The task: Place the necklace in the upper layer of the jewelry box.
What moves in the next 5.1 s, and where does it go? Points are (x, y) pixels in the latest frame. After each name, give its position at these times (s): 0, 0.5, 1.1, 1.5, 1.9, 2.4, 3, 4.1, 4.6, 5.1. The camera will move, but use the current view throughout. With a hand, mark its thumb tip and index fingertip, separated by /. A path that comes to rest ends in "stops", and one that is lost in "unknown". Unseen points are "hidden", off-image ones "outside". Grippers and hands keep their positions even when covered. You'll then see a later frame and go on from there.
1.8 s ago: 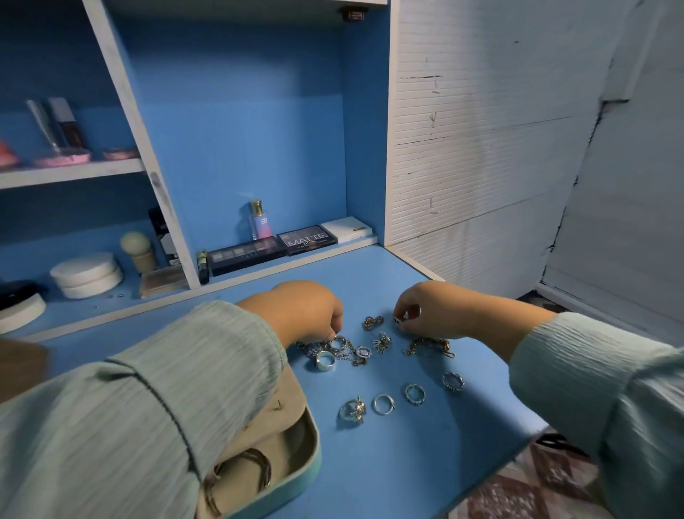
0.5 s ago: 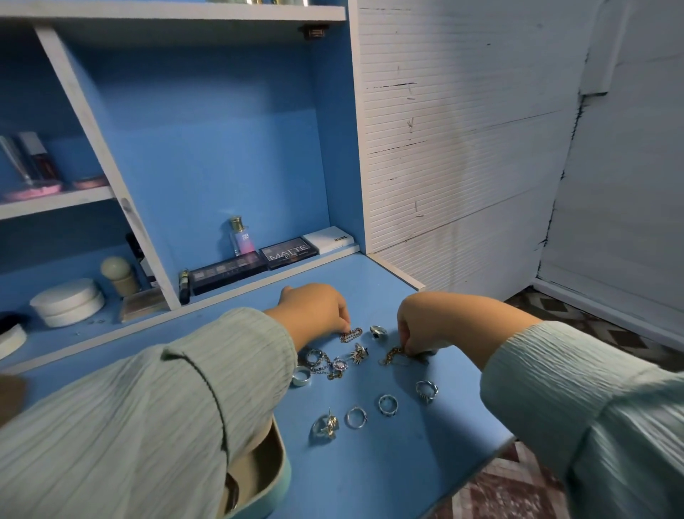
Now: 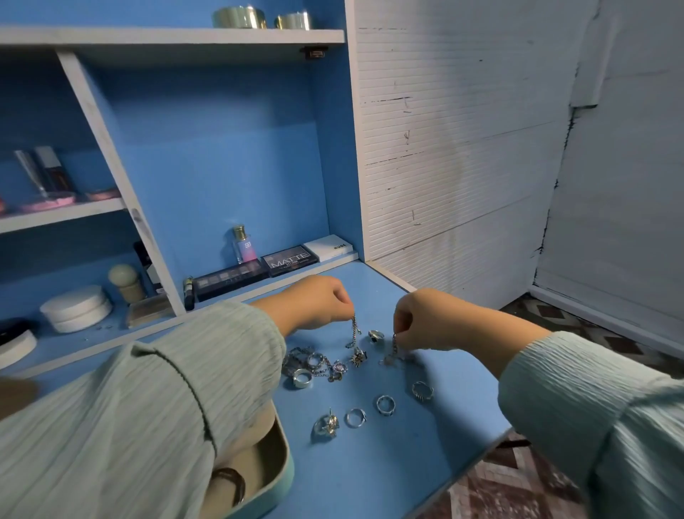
gold link chain necklace: (395, 351) (354, 307) (311, 392) (287, 435) (264, 423) (247, 434) (150, 385) (182, 387) (197, 383) (212, 380)
thin short chain: (354, 330) (338, 321) hidden hidden hidden hidden hidden hidden hidden hidden
left hand: (352, 309)/(352, 309) (343, 262)/(341, 254) (301, 305)/(307, 292) (268, 349)/(272, 337) (209, 383)/(202, 362) (216, 436)/(213, 412) (158, 394)/(166, 384) (169, 360)/(169, 357) (176, 349)/(172, 354) (179, 349)/(179, 350)
right hand: (399, 338)/(399, 340) (354, 266)/(346, 265) (296, 305)/(290, 287) (283, 436)/(279, 375) (317, 422)/(304, 392) (293, 394)/(274, 375) (165, 312)/(138, 315) (184, 347)/(178, 350) (191, 345)/(183, 349) (191, 346)/(197, 352)

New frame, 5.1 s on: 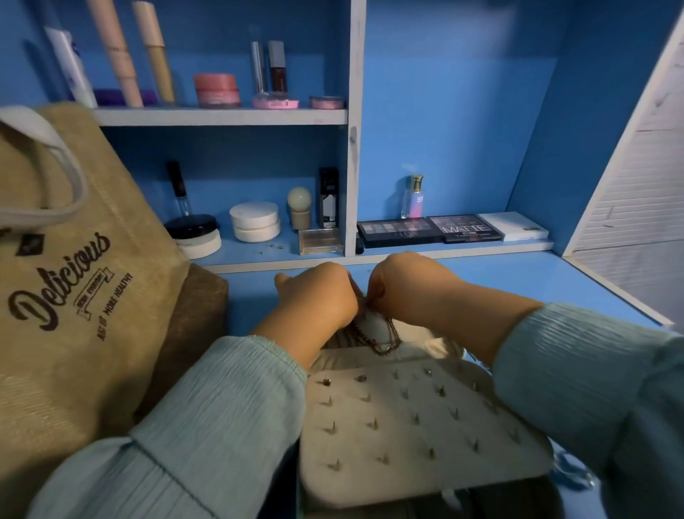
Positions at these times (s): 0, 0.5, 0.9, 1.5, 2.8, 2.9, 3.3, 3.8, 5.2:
left hand: (352, 293)/(346, 293) (351, 289)/(338, 296) (354, 289)/(344, 290) (350, 291)/(346, 293) (349, 320)/(378, 328) (355, 323)/(383, 334) (355, 323)/(384, 337) (348, 321)/(383, 338) (331, 317)/(377, 336)
right hand: (374, 296)/(373, 303) (365, 299)/(376, 304) (371, 301)/(381, 304) (374, 298)/(379, 307) (390, 335)/(386, 347) (391, 323)/(386, 335) (398, 325)/(382, 346) (412, 330)/(399, 358) (419, 323)/(391, 346)

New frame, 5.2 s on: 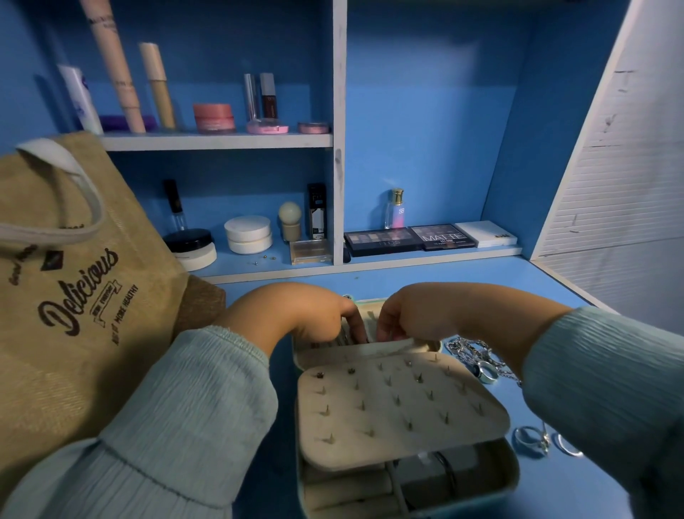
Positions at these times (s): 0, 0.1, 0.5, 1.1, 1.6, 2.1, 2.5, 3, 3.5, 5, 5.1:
silver link chain: hidden hidden (506, 369) (506, 369) (506, 369) (506, 369) (506, 369) (500, 361) (523, 324) (457, 318) (466, 274)
fine silver pendant necklace: (465, 350) (465, 350) (465, 350) (465, 350) (476, 344) (471, 352) (469, 346) (471, 340) (472, 344) (480, 350) (480, 350)
left hand: (322, 319)/(364, 336) (322, 320)/(364, 337) (372, 321)/(391, 332) (478, 328)/(470, 323) (489, 324)/(479, 322) (479, 333)/(465, 331) (471, 318)/(461, 323) (467, 292)/(455, 304) (481, 305)/(468, 316) (475, 242)/(491, 257) (466, 245)/(480, 262)
right hand: (400, 322)/(377, 344) (402, 325)/(378, 349) (438, 313)/(424, 320) (489, 329)/(479, 331) (488, 319)/(490, 321) (495, 342)/(491, 344) (528, 337)/(518, 341) (495, 344)/(508, 345) (526, 279)/(527, 287) (491, 304)/(474, 307) (475, 317)/(458, 316)

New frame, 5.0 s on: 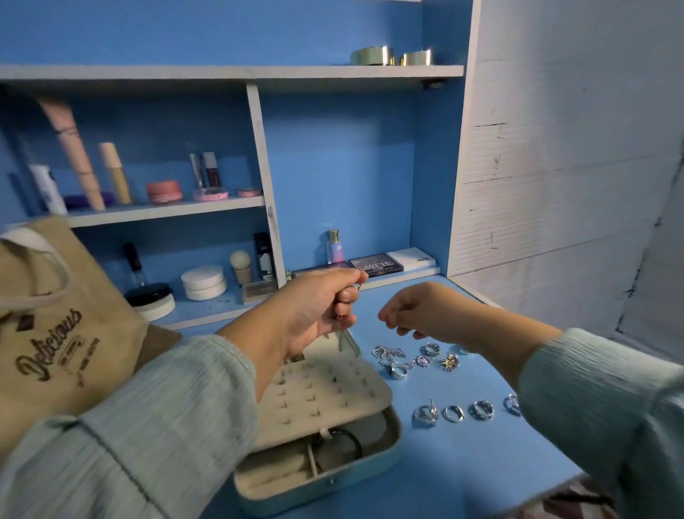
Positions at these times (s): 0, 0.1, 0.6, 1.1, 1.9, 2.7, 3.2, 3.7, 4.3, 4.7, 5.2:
silver link chain: (344, 326) (352, 294) (354, 309) (363, 335) (378, 336) (394, 346) (434, 338) (420, 322) (416, 303) (419, 314) (416, 323)
fine silver pendant necklace: (387, 353) (387, 353) (384, 357) (391, 323) (411, 286) (462, 323) (453, 321) (441, 323) (450, 319) (456, 327) (435, 338)
left hand: (360, 270)/(369, 279) (357, 273)/(366, 284) (355, 285)/(366, 293) (384, 314)/(380, 299) (397, 282)/(398, 292) (412, 291)/(415, 298) (459, 283)/(457, 287) (435, 271)/(444, 276) (435, 253)/(440, 257) (432, 261)/(442, 268) (435, 269)/(439, 271)
right hand: (388, 315)/(376, 319) (383, 327)/(372, 328) (377, 342)/(367, 347) (380, 285)/(381, 288) (425, 264)/(430, 274) (450, 282)/(455, 291) (446, 276)/(446, 284) (437, 311)/(440, 314) (444, 302)/(439, 309) (454, 300)/(445, 312) (425, 305)/(430, 315)

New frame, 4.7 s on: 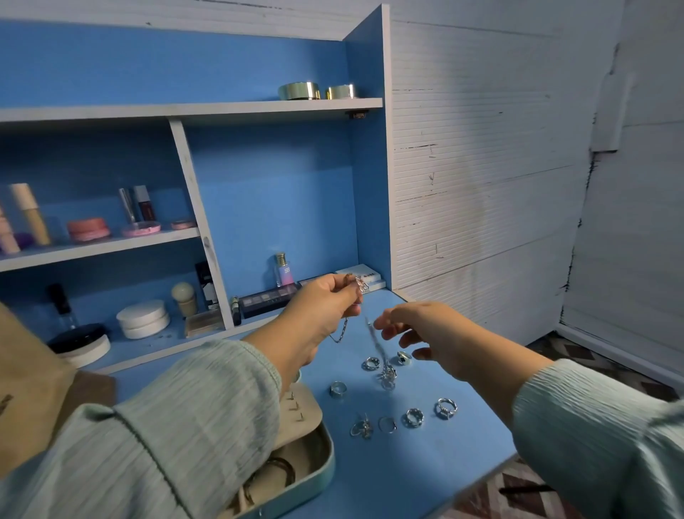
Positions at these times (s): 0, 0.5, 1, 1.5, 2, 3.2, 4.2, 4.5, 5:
silver link chain: (340, 334) (338, 343) (322, 347) (334, 353) (342, 348) (330, 310) (334, 318) (326, 312) (323, 307)
fine silver pendant necklace: (377, 342) (360, 354) (360, 347) (370, 344) (365, 344) (358, 341) (373, 307) (377, 297) (373, 289)
left hand: (356, 281)/(364, 287) (360, 288)/(362, 290) (330, 297)/(337, 299) (340, 303)/(346, 312) (337, 289)/(341, 308) (347, 275)/(363, 278) (354, 283)/(370, 288) (340, 275)/(352, 267) (332, 270)/(347, 260)
right hand: (379, 315)/(372, 328) (353, 323)/(358, 332) (348, 324)/(357, 330) (367, 316)/(369, 320) (370, 316)/(372, 323) (364, 328)/(352, 325) (374, 311)/(370, 326) (382, 310)/(378, 321) (385, 298)/(369, 314)

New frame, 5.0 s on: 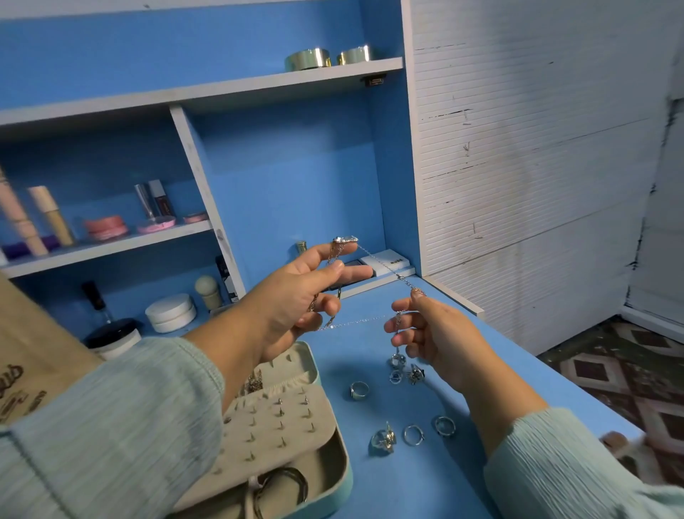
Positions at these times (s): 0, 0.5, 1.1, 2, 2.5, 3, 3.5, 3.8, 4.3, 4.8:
silver link chain: (333, 304) (329, 264) (305, 244) (296, 246) (293, 268) (290, 289) (301, 300) hidden hidden hidden
fine silver pendant necklace: (393, 280) (376, 291) (363, 312) (361, 295) (347, 291) (361, 269) (375, 294) (379, 308) (372, 302) (366, 302)
left hand: (342, 261)/(360, 249) (339, 233)/(358, 219) (313, 218)/(332, 203) (304, 238)/(322, 222) (312, 267)/(326, 252) (311, 286)/(313, 265) (320, 297)/(324, 276) (368, 282)/(369, 272) (379, 283)/(385, 279) (373, 276)/(376, 297)
right hand: (409, 290)/(391, 309) (391, 318)/(382, 332) (385, 327)/(388, 333) (408, 267)/(414, 283) (383, 220)/(394, 241) (410, 203)/(418, 216) (437, 214)/(446, 232) (408, 216)/(420, 233) (401, 205)/(418, 221) (395, 206)/(408, 220)

